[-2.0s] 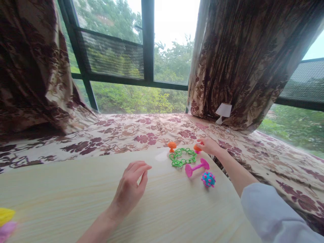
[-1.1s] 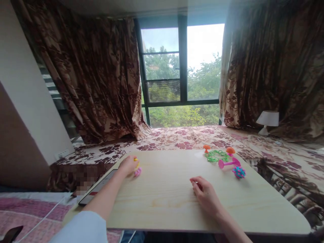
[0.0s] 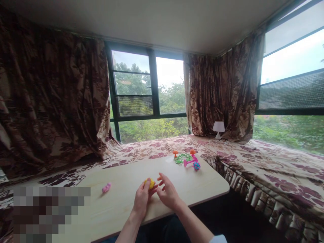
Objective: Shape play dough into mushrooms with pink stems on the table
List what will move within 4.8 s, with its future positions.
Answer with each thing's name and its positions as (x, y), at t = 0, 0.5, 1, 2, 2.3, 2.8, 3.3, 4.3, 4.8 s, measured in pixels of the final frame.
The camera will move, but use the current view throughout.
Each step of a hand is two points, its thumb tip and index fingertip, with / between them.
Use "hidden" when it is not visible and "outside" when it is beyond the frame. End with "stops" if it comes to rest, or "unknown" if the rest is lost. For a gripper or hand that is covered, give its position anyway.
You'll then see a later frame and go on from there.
yellow play dough lump: (151, 184) (153, 187) hidden hidden (166, 178) (155, 185) (156, 193) (157, 193) (153, 184)
right hand: (159, 188)/(159, 175) (163, 177)/(162, 177) (162, 176)/(161, 177) (162, 174)/(160, 179) (170, 170)/(165, 171) (169, 171)/(164, 173) (167, 171)/(164, 173) (163, 174)/(161, 176) (162, 175)/(160, 177)

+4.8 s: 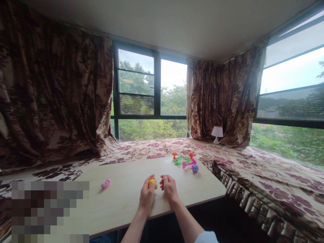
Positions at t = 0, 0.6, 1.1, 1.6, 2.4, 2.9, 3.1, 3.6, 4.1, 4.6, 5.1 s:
yellow play dough lump: (152, 183) (155, 194) (154, 182) (156, 184) (157, 186) (158, 187) (158, 187) (161, 186) (164, 188) (161, 188) (162, 188)
left hand: (156, 179)/(155, 176) (154, 179)/(155, 191) (153, 184)/(154, 176) (153, 182)/(155, 177) (158, 188)/(158, 180) (160, 190)/(163, 185) (159, 188)/(162, 184) (162, 190)/(163, 185) (164, 193)/(162, 182) stops
right hand: (163, 175)/(161, 177) (162, 175)/(160, 177) (155, 185)/(157, 179) (158, 181)/(155, 183) (162, 178)/(158, 186) (160, 180)/(161, 190) (162, 178)/(161, 189) (163, 176)/(161, 182) (164, 176)/(163, 184) (163, 177)/(162, 183) (165, 176)/(162, 181)

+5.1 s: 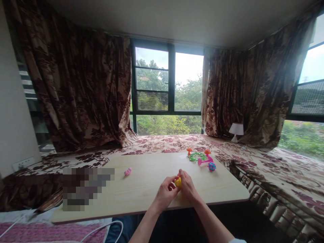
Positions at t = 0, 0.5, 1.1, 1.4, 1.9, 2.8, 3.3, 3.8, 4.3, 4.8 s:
yellow play dough lump: (178, 182) (174, 182) (172, 182) (168, 175) (163, 165) (169, 162) (168, 161) (172, 157) (164, 160) (170, 159)
left hand: (180, 187)/(179, 177) (175, 181)/(177, 179) (172, 178)/(174, 181) (167, 170)/(171, 175) (164, 161)/(165, 165) (156, 160)/(156, 163) (159, 157)/(160, 156) (171, 154)/(175, 156) (165, 154)/(165, 158) (166, 154)/(172, 155)
right hand: (182, 171)/(178, 175) (176, 188)/(175, 178) (171, 181)/(171, 182) (170, 172)/(168, 174) (166, 169)/(164, 164) (168, 161)/(168, 160) (169, 162)/(168, 159) (173, 160)/(172, 155) (174, 162)/(171, 159) (175, 162)/(172, 158)

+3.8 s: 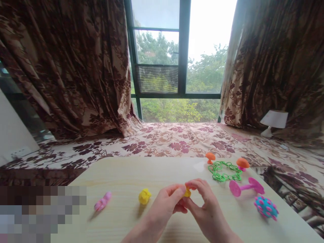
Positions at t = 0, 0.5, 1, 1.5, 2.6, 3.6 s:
yellow play dough lump: (186, 193) (166, 202) (180, 197) (201, 211) outside hidden
left hand: (183, 187)/(191, 190) (170, 182)/(169, 197) (173, 181)/(184, 187) (182, 206)/(190, 197) (181, 204)/(187, 191) outside/(160, 227)
right hand: (187, 197)/(185, 187) (188, 202)/(184, 193) (191, 203)/(184, 193) (205, 221)/(198, 213) outside/(203, 220) (197, 217)/(189, 196)

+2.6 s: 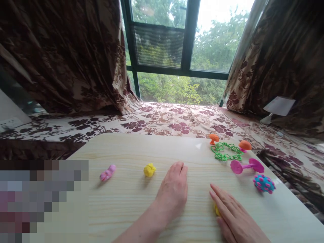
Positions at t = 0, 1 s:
left hand: (186, 178)/(192, 167) (172, 234)/(167, 196)
right hand: (219, 214)/(208, 192) (201, 189)/(193, 172)

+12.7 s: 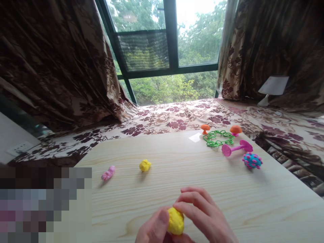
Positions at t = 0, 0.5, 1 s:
yellow play dough lump: (175, 221) (127, 190) (120, 189)
right hand: (176, 238)/(173, 211) (176, 193)/(163, 180) (142, 170)/(140, 165)

